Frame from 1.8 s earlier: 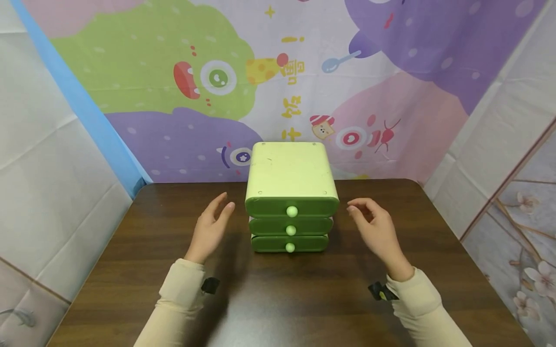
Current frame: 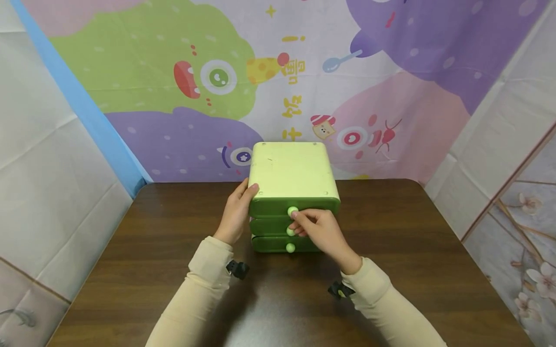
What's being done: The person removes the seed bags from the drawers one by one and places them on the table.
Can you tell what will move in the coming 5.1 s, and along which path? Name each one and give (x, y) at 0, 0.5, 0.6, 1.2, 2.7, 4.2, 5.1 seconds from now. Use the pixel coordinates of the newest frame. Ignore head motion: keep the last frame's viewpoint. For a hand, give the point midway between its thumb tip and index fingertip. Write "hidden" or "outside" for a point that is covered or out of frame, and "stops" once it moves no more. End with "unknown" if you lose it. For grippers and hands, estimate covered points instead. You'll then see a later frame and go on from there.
green plastic drawer with round knob: (294, 207) (295, 207) (295, 206) (295, 207) (296, 223) (299, 243) (300, 246)
right hand: (287, 215) (288, 214) (288, 213) (289, 214) (291, 238) (294, 272) (297, 278)

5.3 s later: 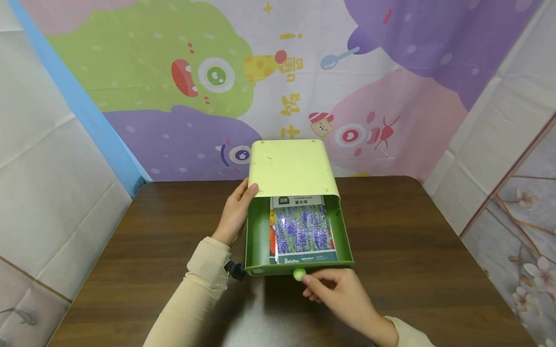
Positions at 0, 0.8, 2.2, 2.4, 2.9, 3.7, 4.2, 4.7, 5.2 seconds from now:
purple lavender seed bag: (303, 229) (303, 229) (301, 230) (302, 230) (297, 231) (293, 231) (292, 231) (283, 230) (282, 230)
right hand: (299, 277) (318, 240) (288, 220) (288, 222) (286, 225) (290, 218) stops

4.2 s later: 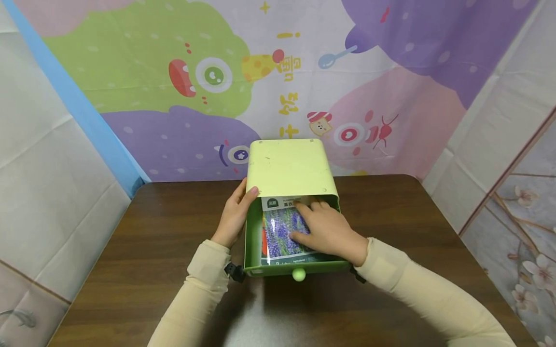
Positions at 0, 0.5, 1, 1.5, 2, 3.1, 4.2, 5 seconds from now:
purple lavender seed bag: (291, 230) (282, 230) (281, 230) (279, 231) (279, 231) (283, 227) (294, 245) (329, 190)
right hand: (288, 216) (284, 218) (287, 215) (293, 206) (295, 205) (304, 215) (312, 232) (337, 182)

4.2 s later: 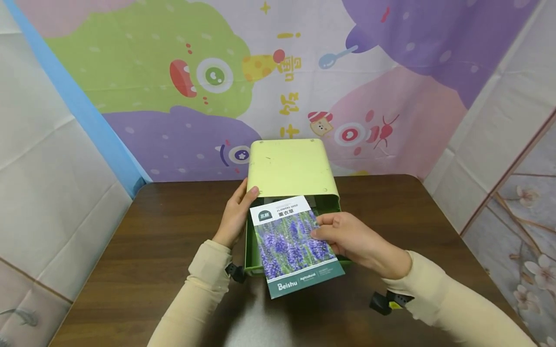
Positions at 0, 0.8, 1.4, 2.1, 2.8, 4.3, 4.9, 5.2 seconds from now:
purple lavender seed bag: (295, 245) hidden (356, 168) (356, 183) (351, 201) (347, 210) stops
right hand: (313, 232) (338, 182) (368, 166) (364, 183) (354, 201) (350, 215) stops

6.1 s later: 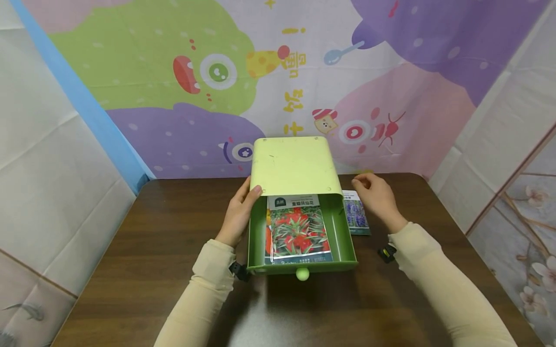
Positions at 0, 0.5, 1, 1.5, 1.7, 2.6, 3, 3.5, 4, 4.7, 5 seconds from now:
red balsam flower seed bag: (299, 229) (299, 229) (299, 229) (299, 229) (299, 229) (296, 229) (292, 230) (293, 230) (293, 230) (287, 229) (287, 230)
right hand: (348, 180) (331, 183) (310, 206) (294, 217) (292, 219) (285, 229) (282, 231) (289, 223) (292, 221) (291, 217) (294, 211)

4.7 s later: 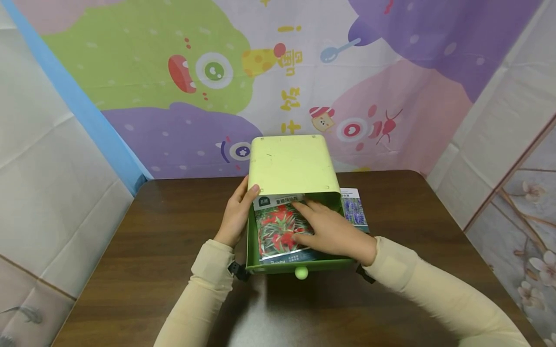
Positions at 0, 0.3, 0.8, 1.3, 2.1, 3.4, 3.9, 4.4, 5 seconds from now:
red balsam flower seed bag: (285, 228) (285, 229) (281, 229) (281, 229) (282, 228) (293, 231) (297, 242) (305, 246) (334, 192)
right hand: (289, 216) (292, 210) (298, 203) (300, 204) (303, 218) (305, 216) (308, 227) (314, 227) (342, 183)

